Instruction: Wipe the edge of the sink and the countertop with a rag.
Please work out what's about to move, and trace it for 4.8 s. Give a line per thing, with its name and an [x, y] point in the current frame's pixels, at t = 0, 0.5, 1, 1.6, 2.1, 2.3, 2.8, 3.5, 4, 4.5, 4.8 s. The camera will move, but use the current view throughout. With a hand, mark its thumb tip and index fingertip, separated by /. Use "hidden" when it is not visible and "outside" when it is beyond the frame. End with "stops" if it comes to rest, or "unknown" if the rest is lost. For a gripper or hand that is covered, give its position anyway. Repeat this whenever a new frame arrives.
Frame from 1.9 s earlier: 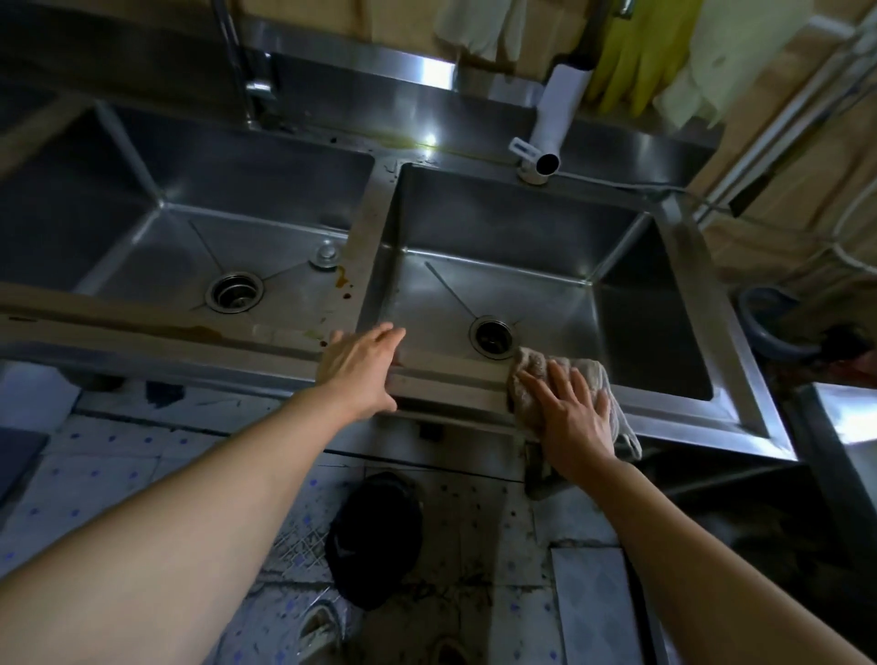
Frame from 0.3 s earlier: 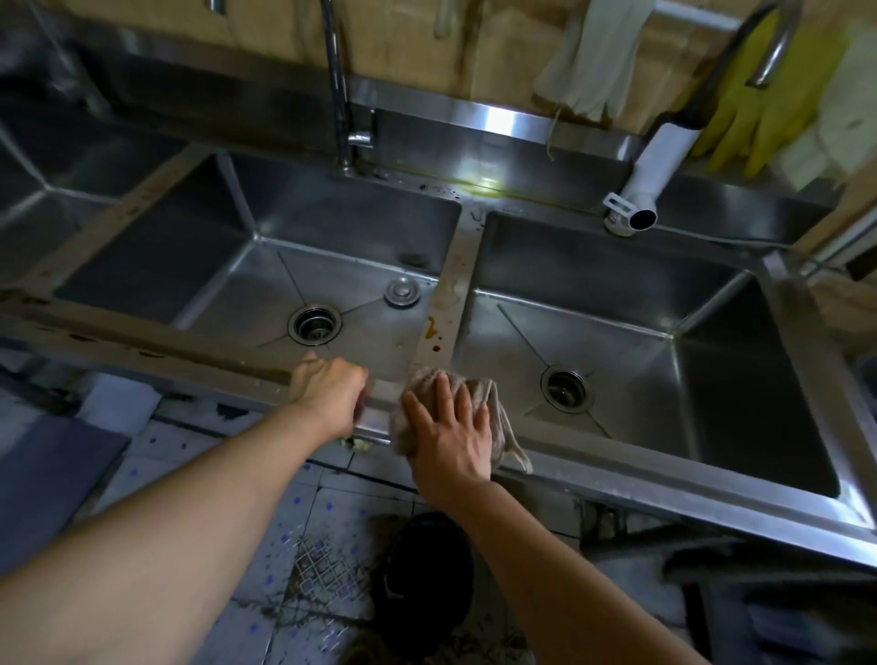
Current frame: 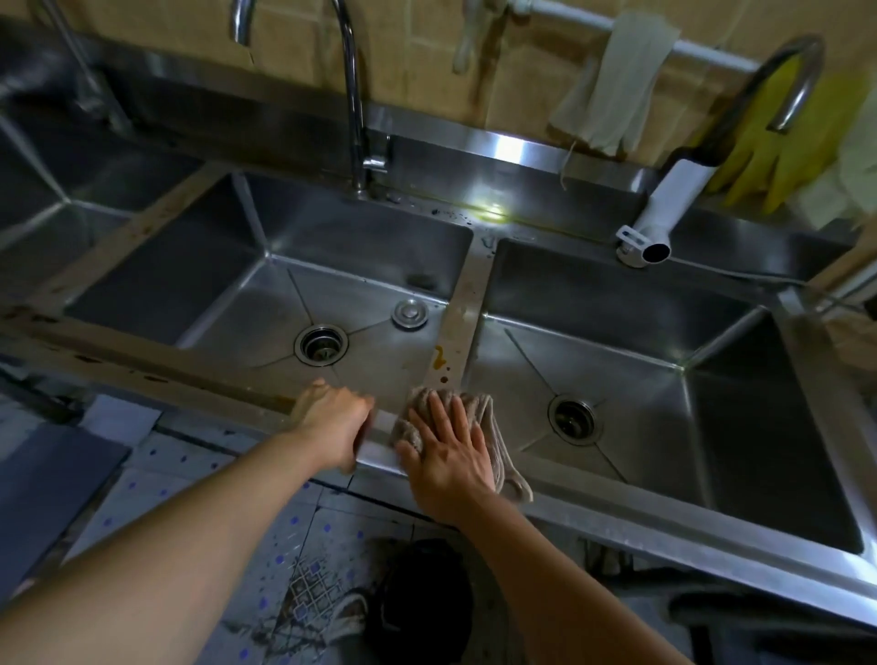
gray-beige cleaning rag: [459, 433] [458, 323] [444, 379] [474, 286] [481, 267] [485, 250] [504, 232] [596, 250] [574, 244] [593, 234] [593, 238]
left hand: [351, 455]/[363, 413] [355, 465]/[367, 409] [403, 429]/[380, 398] [460, 337]/[436, 324] [461, 340]/[450, 289] [462, 292]/[467, 275] [476, 266]/[476, 267] [486, 262]/[485, 266] [487, 259]/[490, 254] stops
right hand: [398, 438]/[411, 398] [424, 341]/[439, 307] [424, 393]/[426, 353] [457, 297]/[460, 270] [464, 280]/[468, 251] [471, 261]/[468, 240] [486, 247]/[494, 222] [582, 264]/[592, 235] [552, 267]/[559, 231] [575, 247]/[600, 231] [582, 248]/[595, 237]

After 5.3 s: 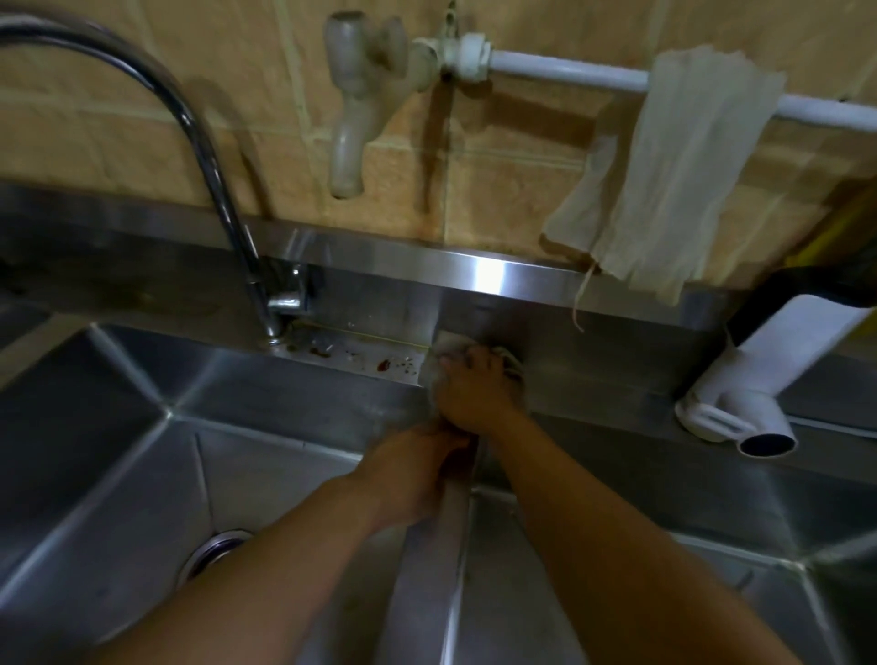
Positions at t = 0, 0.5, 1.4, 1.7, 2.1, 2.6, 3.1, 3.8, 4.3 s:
gray-beige cleaning rag: [466, 362] [407, 363] [533, 384] [495, 379] [459, 426] [485, 391] [613, 406] [528, 416] [490, 490]
left hand: [456, 466]/[481, 429] [449, 470]/[474, 421] [449, 470]/[470, 422] [413, 517]/[434, 449] [404, 507]/[402, 437] [442, 496]/[451, 456] [465, 476]/[469, 465] [466, 491]/[473, 438] [437, 534]/[453, 471]
right hand: [434, 381]/[442, 354] [415, 379]/[395, 349] [522, 409]/[512, 366] [473, 406]/[466, 357] [430, 467]/[420, 415] [458, 422]/[464, 373] [585, 443]/[609, 384] [516, 441]/[504, 408] [489, 473]/[475, 450]

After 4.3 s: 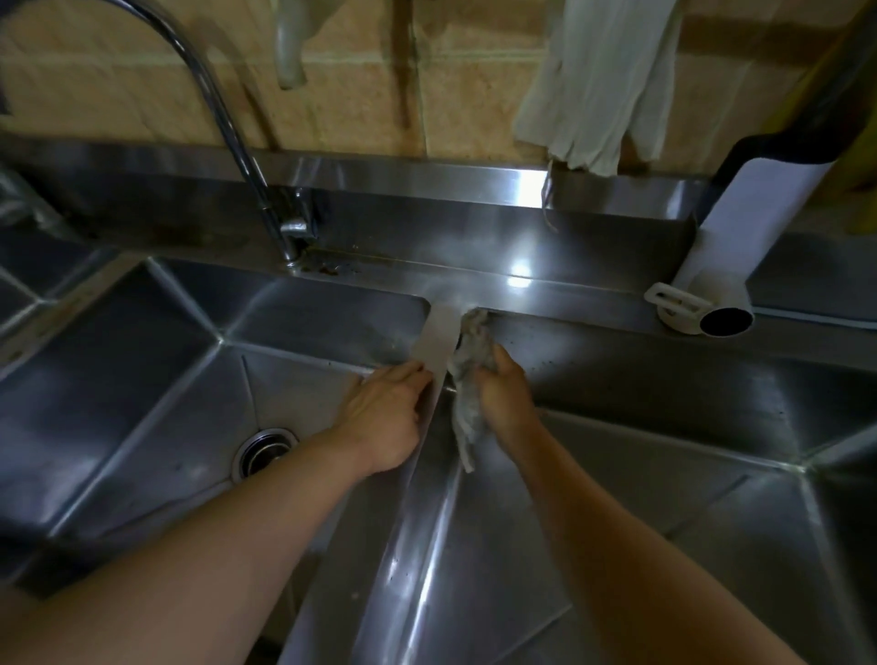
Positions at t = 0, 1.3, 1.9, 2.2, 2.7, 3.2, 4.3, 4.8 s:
gray-beige cleaning rag: [470, 377] [450, 422] [457, 450] [438, 469] [437, 524] [407, 551] [382, 634] [404, 640]
left hand: [415, 403]/[434, 358] [404, 445]/[419, 382] [398, 446]/[416, 382] [402, 447]/[416, 387] [377, 499]/[392, 433] [378, 523]/[396, 447] [328, 633]/[352, 530] [321, 636]/[347, 533]
right hand: [469, 362]/[458, 344] [444, 424]/[422, 418] [448, 441]/[445, 421] [444, 454]/[429, 459] [435, 525]/[445, 491] [406, 542]/[399, 508] [372, 634]/[373, 592] [397, 623]/[403, 610]

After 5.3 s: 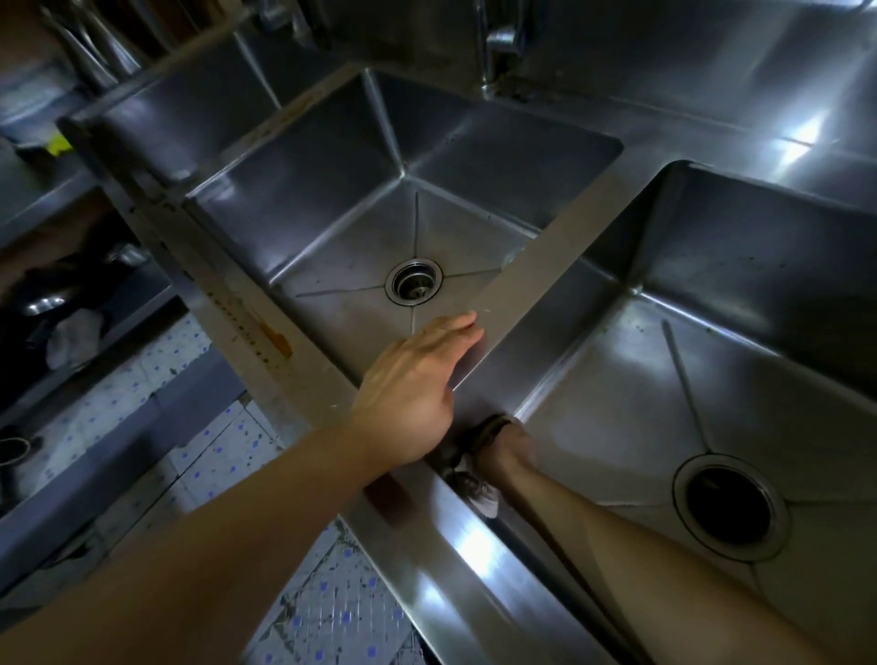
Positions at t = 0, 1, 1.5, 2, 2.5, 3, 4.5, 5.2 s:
gray-beige cleaning rag: [476, 466] [630, 311] [582, 353] [505, 462] [530, 527] [763, 432] [732, 197] [812, 294]
left hand: [437, 377]/[479, 316] [558, 279]/[582, 228] [553, 279]/[578, 228] [550, 278]/[576, 225] [550, 286]/[574, 229] [666, 350]/[644, 301] [652, 221]/[680, 153] [628, 232]/[675, 151]
right hand: [477, 438]/[488, 433] [627, 309]/[641, 301] [580, 367]/[573, 341] [518, 482]/[502, 448] [529, 510]/[514, 494] [774, 430]/[767, 401] [707, 230]/[700, 202] [807, 339]/[791, 284]

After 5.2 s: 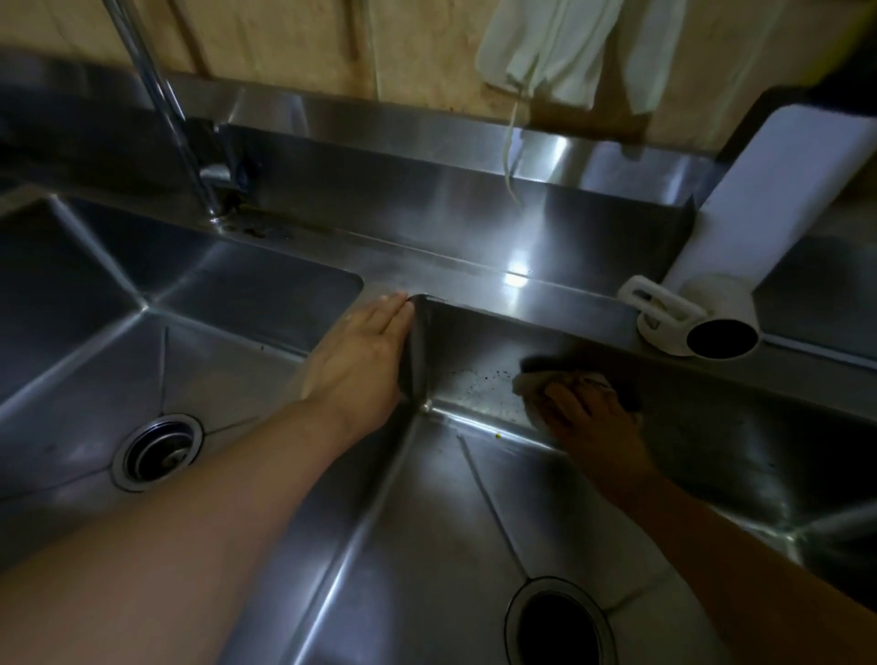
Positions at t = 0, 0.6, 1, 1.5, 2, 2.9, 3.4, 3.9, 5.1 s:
gray-beige cleaning rag: [559, 394] [532, 355] [498, 416] [465, 370] [462, 331] [525, 348] [561, 434] [588, 440] [621, 487]
left hand: [387, 370]/[409, 287] [388, 372]/[410, 287] [383, 366]/[412, 286] [385, 361]/[411, 286] [390, 359]/[414, 284] [384, 373]/[414, 295] [381, 376]/[412, 297] [376, 375]/[407, 300] [601, 537]/[651, 449]
right hand: [568, 434]/[541, 389] [532, 385]/[515, 360] [508, 476]/[486, 440] [468, 399]/[447, 375] [447, 353]/[431, 332] [532, 368]/[516, 352] [572, 471]/[548, 428] [609, 477]/[582, 452] outside

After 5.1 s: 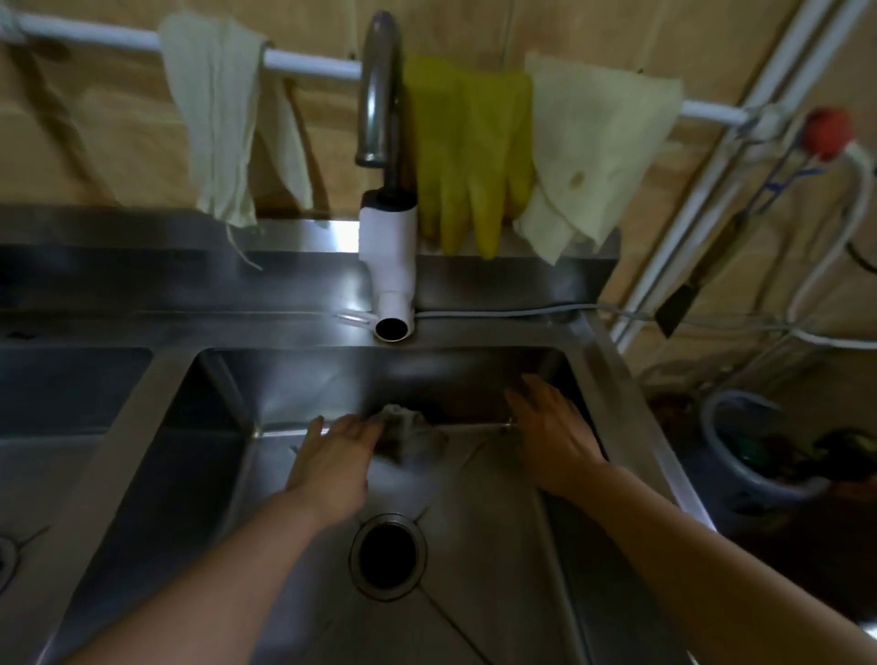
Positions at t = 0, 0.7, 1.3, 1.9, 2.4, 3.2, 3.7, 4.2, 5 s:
gray-beige cleaning rag: [406, 435] [406, 435] [398, 439] [521, 379] [532, 377] [498, 408] [496, 399] [507, 381] [483, 370]
left hand: [362, 465]/[382, 402] [411, 470]/[414, 415] [418, 448]/[415, 416] [530, 394]/[545, 372] [535, 380]/[542, 364] [506, 433]/[520, 417] [496, 413]/[493, 413] [504, 394]/[511, 388] [473, 378]/[473, 374]
right hand: [515, 438]/[505, 379] [571, 426]/[582, 357] [565, 428]/[581, 356] [562, 420]/[582, 355] [569, 415]/[581, 359] [569, 412]/[582, 361] [570, 407]/[580, 363] [566, 411]/[582, 362] [568, 414]/[582, 361]

